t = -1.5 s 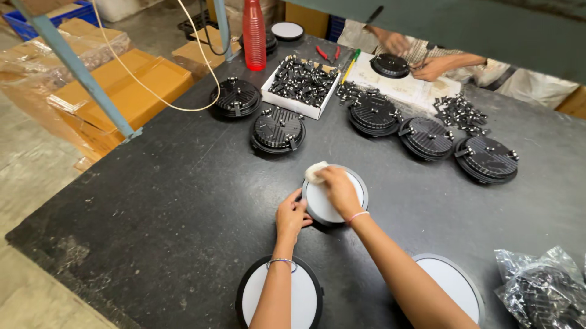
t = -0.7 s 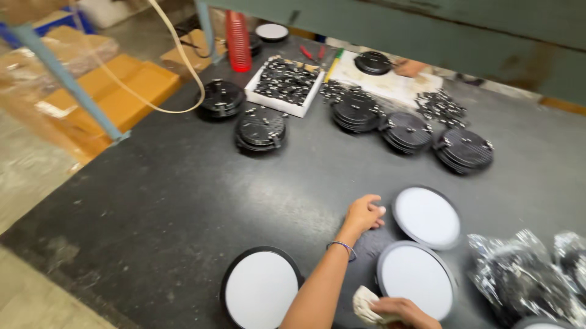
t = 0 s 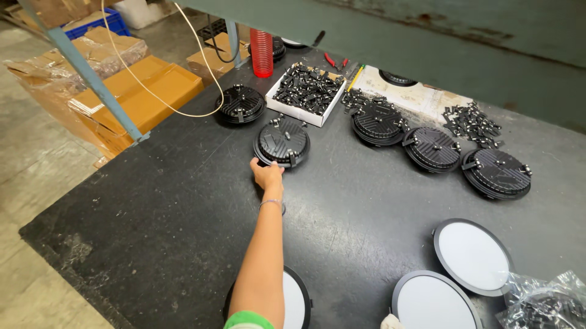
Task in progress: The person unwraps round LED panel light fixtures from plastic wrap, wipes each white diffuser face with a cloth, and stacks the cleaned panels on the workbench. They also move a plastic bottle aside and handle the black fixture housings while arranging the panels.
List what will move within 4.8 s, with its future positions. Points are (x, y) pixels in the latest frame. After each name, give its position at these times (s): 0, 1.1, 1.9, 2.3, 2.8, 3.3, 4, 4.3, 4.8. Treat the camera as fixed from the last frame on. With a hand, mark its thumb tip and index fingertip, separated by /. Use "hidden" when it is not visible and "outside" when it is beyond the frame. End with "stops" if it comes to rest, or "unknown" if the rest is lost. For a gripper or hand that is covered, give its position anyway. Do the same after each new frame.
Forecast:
white wiping cloth: hidden (379, 246) (354, 220) (329, 185) (334, 183) (318, 245) (358, 237) (327, 300) (374, 324)
round LED panel light: (282, 142) (334, 226) (340, 226) (344, 228) (342, 227) (344, 228) (338, 228) (336, 227) (396, 213)
left hand: (276, 159)/(257, 152) (307, 221)/(302, 204) (315, 231)/(316, 207) (317, 230)/(317, 208) (317, 229)/(317, 207) (310, 210)/(319, 207) (312, 217)/(314, 204) (311, 214)/(313, 202) (291, 160)/(281, 166)

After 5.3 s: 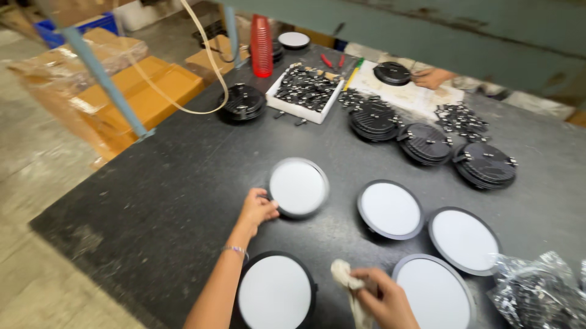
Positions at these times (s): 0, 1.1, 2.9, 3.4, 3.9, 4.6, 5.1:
white wiping cloth: (349, 283) (325, 236) hidden hidden (474, 318) (291, 233) (254, 198)
round LED panel light: (299, 186) (310, 214) (335, 220) stops
round LED panel light: (241, 100) (241, 100) (241, 100) (249, 113) (235, 194) (234, 229) (237, 229)
round LED panel light: hidden hidden hidden (252, 125) (257, 168) stops
left hand: (278, 200)/(268, 190) (285, 221)/(284, 205) (236, 113)/(220, 114) (244, 127)/(225, 120) (211, 208)/(207, 197) (221, 253)/(204, 245) (235, 254)/(211, 235)
right hand: (360, 291)/(352, 273) (336, 240)/(322, 239) unknown

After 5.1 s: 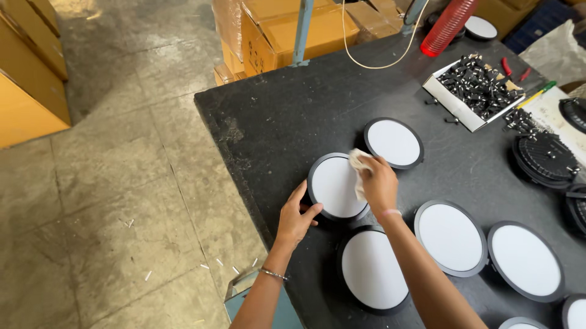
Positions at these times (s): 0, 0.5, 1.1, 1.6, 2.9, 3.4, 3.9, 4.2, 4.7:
white wiping cloth: (360, 167) (353, 191) (326, 176) (351, 206) (375, 149) (338, 196) (344, 186) (311, 220) (356, 309)
round LED panel light: (339, 186) (339, 187) (338, 187) (336, 184) (270, 138) stops
round LED panel light: (394, 143) (394, 143) (394, 143) (394, 143) (352, 170) (357, 167) (355, 169) (355, 170) (409, 170)
left hand: (321, 206)/(307, 178) (319, 209)/(308, 180) (311, 200)/(305, 178) (311, 197)/(302, 177) (323, 184)/(316, 163) (323, 172)/(321, 160) (322, 172)/(319, 157) (325, 168)/(321, 151) (345, 157)/(346, 166)
right hand: (360, 171)/(356, 159) (358, 203)/(349, 195) (341, 186)/(328, 177) (363, 211)/(349, 206) (374, 159)/(370, 149) (360, 197)/(343, 195) (347, 200)/(341, 189) (317, 225)/(307, 213) (370, 324)/(356, 305)

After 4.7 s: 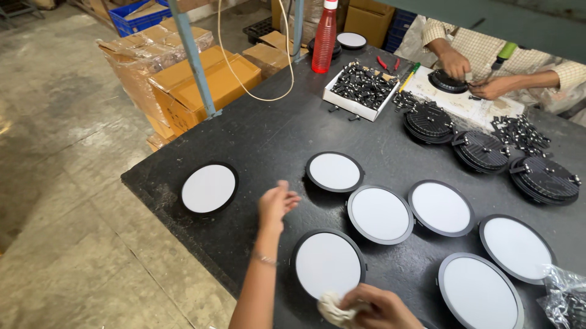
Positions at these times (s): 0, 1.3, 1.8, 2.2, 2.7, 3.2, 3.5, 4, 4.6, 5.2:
white wiping cloth: (339, 310) outside outside outside stops
right hand: (360, 319)/(343, 307) outside outside outside outside outside outside outside outside outside

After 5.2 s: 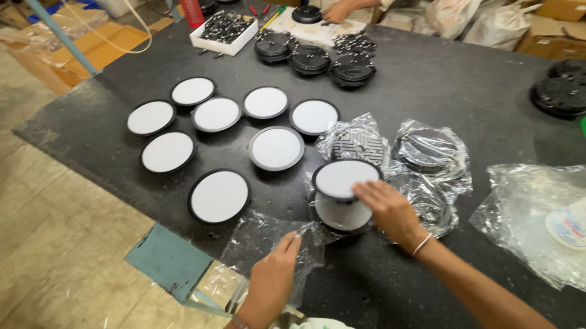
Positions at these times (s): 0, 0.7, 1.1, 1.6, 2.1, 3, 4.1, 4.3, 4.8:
round LED panel light: (347, 179) (365, 257) (345, 282) (341, 265) (340, 262) (345, 293) (349, 304) (342, 303) (351, 302)
clear plastic bag: (272, 254) (277, 253) (264, 257) (308, 246) (343, 272) (348, 281) (351, 294) (344, 292) (352, 293)
left hand: (284, 265)/(295, 239) (319, 271)/(319, 223) (325, 276)/(330, 232) (361, 291)/(367, 249) (325, 296)/(346, 268) (333, 276)/(336, 258) (348, 267)/(347, 258) (341, 274)/(347, 233) (329, 292)/(343, 280)
right hand: (373, 198)/(356, 183) (411, 276)/(398, 266) (386, 294)/(377, 283) (375, 298)/(374, 277) (362, 294)/(362, 277) (375, 273)/(362, 258) (350, 273)/(349, 260) (348, 273)/(351, 267) (350, 276)/(351, 275)

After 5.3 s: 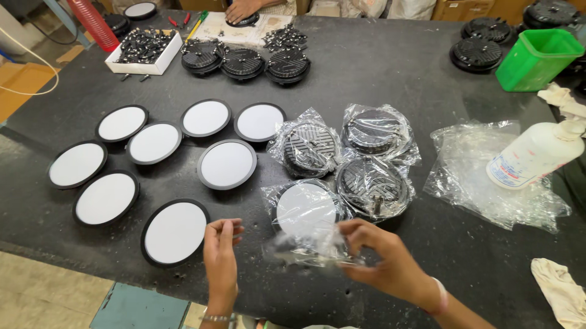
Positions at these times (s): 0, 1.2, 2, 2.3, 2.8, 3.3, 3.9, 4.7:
round LED panel light: (311, 250) (320, 180) (333, 178) stops
round LED panel light: (175, 232) (175, 232) (175, 232) (175, 232) (175, 232) (175, 232) (181, 227) (304, 258)
clear plastic bag: (311, 250) (321, 180) (332, 180) stops
clear plastic bag: hidden hidden (450, 193) (437, 196) (331, 221) (259, 271) (138, 307) (226, 248)
left hand: (229, 223)/(239, 223) (327, 208)/(297, 185) (420, 205)/(427, 202) (428, 211)/(418, 202) (325, 253)/(304, 220) (288, 305)/(282, 301) outside/(154, 310) (270, 270)/(278, 223)
right hand: (342, 267)/(354, 255) (370, 197)/(360, 168) (437, 211)/(434, 208) (448, 202)/(450, 195) (385, 233)/(376, 225) (316, 257)/(309, 255) (232, 232)/(210, 223) (355, 237)/(344, 238)

